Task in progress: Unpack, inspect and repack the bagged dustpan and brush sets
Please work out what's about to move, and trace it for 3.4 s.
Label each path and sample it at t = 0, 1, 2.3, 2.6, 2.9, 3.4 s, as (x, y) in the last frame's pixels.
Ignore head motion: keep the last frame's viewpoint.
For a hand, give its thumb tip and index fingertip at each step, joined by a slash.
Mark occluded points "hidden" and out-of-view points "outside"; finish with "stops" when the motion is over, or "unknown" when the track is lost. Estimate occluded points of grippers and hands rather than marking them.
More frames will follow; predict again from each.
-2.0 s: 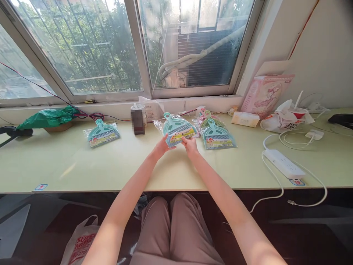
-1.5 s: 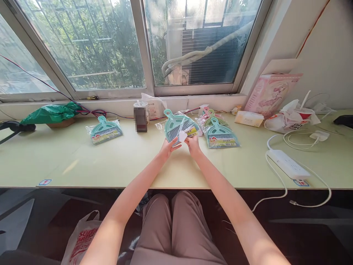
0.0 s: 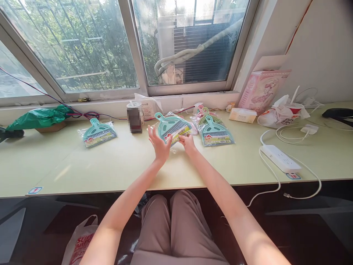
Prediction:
bagged teal dustpan and brush set: (173, 128) (169, 134) (164, 136) stops
left hand: (171, 135)/(160, 127) (166, 140)/(167, 137) (155, 142)/(159, 140) stops
right hand: (178, 136)/(182, 133) (174, 135)/(174, 137) (175, 136)/(175, 135) (176, 134)/(176, 137) (175, 137)/(174, 138) (173, 139)/(176, 141)

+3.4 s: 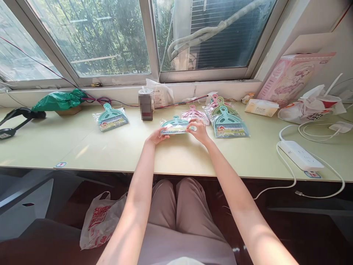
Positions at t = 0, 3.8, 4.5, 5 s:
bagged teal dustpan and brush set: (176, 126) (194, 116) stops
teal dustpan: (111, 116) hidden (156, 125) (171, 116)
small teal hand brush: (111, 119) hidden (157, 127) (172, 117)
yellow printed label card: (113, 123) hidden (158, 134) (173, 121)
clear plastic bag: (111, 119) hidden (157, 127) (171, 117)
right hand: (184, 128)/(187, 130) (221, 166)/(223, 156) (203, 152)/(207, 143) (180, 126)/(180, 127)

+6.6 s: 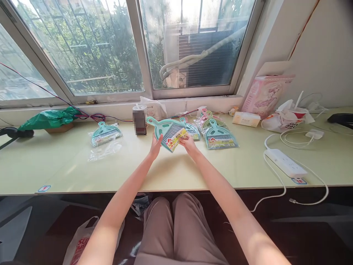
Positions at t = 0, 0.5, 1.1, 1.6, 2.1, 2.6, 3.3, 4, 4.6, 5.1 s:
teal dustpan: (168, 132) (160, 130) (150, 128) (159, 150) (159, 151) (159, 149) (159, 149) (171, 145) (176, 148) (149, 130)
small teal hand brush: (170, 133) (176, 134) (185, 135) (184, 154) (185, 153) (185, 153) (185, 153) (172, 143) (176, 146) (148, 133)
yellow printed label card: (176, 138) (165, 159) stops
right hand: (176, 138)/(180, 135) (173, 141)/(172, 135) (184, 128)/(183, 132) (183, 142)/(185, 145) (189, 141)/(187, 141) (195, 137)/(191, 137) (187, 143)/(185, 142) (179, 133)/(179, 134) (175, 137)/(177, 134) (171, 133)/(169, 130)

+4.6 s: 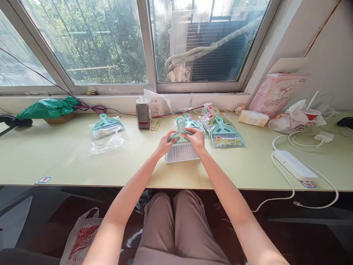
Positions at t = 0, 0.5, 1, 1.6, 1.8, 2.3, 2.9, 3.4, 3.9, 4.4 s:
teal dustpan: (181, 144) (153, 124) (130, 126) (120, 131) (125, 130) (128, 129) (159, 123) (166, 129) (172, 130) (170, 130)
small teal hand brush: (181, 143) (153, 127) (131, 127) (121, 132) (125, 131) (130, 130) (161, 125) (167, 131) (172, 132) (168, 130)
yellow printed label card: (156, 124) (156, 124) (156, 124) (151, 140) (152, 159) (158, 164) (176, 131) (179, 131) (179, 133) (174, 135)
left hand: (179, 138)/(178, 135) (144, 125)/(146, 124) (123, 130)/(120, 128) (119, 139)/(112, 137) (122, 138)/(115, 136) (125, 135)/(120, 132) (157, 128)/(150, 124) (169, 134)/(161, 129) (176, 140)/(167, 131) (169, 133)/(165, 129)
right hand: (180, 133)/(183, 130) (176, 129)/(174, 125) (156, 142)/(155, 138) (153, 153)/(153, 148) (159, 175)/(155, 166) (155, 167)/(155, 155) (175, 128)/(176, 120) (180, 126)/(179, 129) (180, 130)/(184, 133) (176, 128)/(179, 133)

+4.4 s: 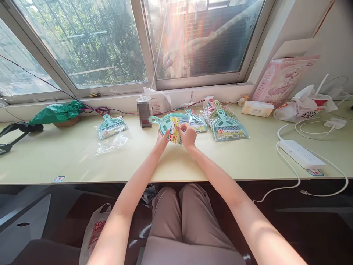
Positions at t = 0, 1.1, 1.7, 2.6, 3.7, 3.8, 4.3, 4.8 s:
teal dustpan: (172, 126) (172, 125) (163, 135) (163, 131) (168, 130) (167, 130) (167, 135) (164, 132)
small teal hand brush: (169, 127) (171, 126) (163, 135) (163, 131) (168, 129) (167, 129) (167, 134) (164, 132)
clear plastic bag: (113, 144) (113, 144) (107, 148) (135, 130) (139, 118) (140, 119) (128, 143) (134, 133)
left hand: (170, 129)/(167, 125) (159, 123)/(159, 121) (119, 146)/(120, 146) (138, 136)/(139, 131) (133, 126)/(135, 124) (135, 129)/(138, 128) (143, 142)/(148, 140) (144, 132)/(145, 128)
right hand: (176, 123)/(180, 128) (176, 129)/(179, 126) (168, 137)/(170, 133) (169, 134)/(171, 130) (175, 131)/(174, 128) (173, 131)/(173, 129) (174, 135)/(174, 132) (170, 133)/(172, 130)

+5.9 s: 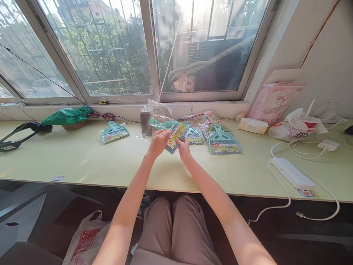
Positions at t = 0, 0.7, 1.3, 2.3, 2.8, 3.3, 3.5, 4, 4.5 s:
teal dustpan: (171, 132) (184, 124) (181, 127) (177, 129) (174, 128) (172, 132) (174, 137) (176, 133) (180, 132)
small teal hand brush: (173, 135) (185, 126) (182, 128) (178, 131) (175, 130) (173, 134) (174, 137) (177, 135) (180, 133)
yellow printed label card: (176, 135) (188, 131) (185, 133) (181, 134) (177, 133) (174, 137) (175, 140) (178, 139) (181, 138)
clear plastic bag: (164, 127) (179, 122) (179, 126) (176, 129) (174, 129) (172, 133) (174, 137) (176, 135) (180, 134)
left hand: (169, 136)/(172, 131) (175, 131)/(181, 129) (181, 136)/(181, 133) (177, 139)/(175, 137) (172, 138)/(170, 135) (167, 141)/(167, 139) (166, 143)/(167, 141) (171, 146)/(173, 142) (174, 145)/(169, 128)
right hand: (175, 136)/(177, 135) (187, 132)/(189, 131) (184, 134)/(186, 130) (179, 135)/(178, 133) (178, 135)/(179, 139) (182, 136)/(185, 136) (182, 137)/(186, 138) (185, 134)/(188, 131) (189, 136)/(190, 135)

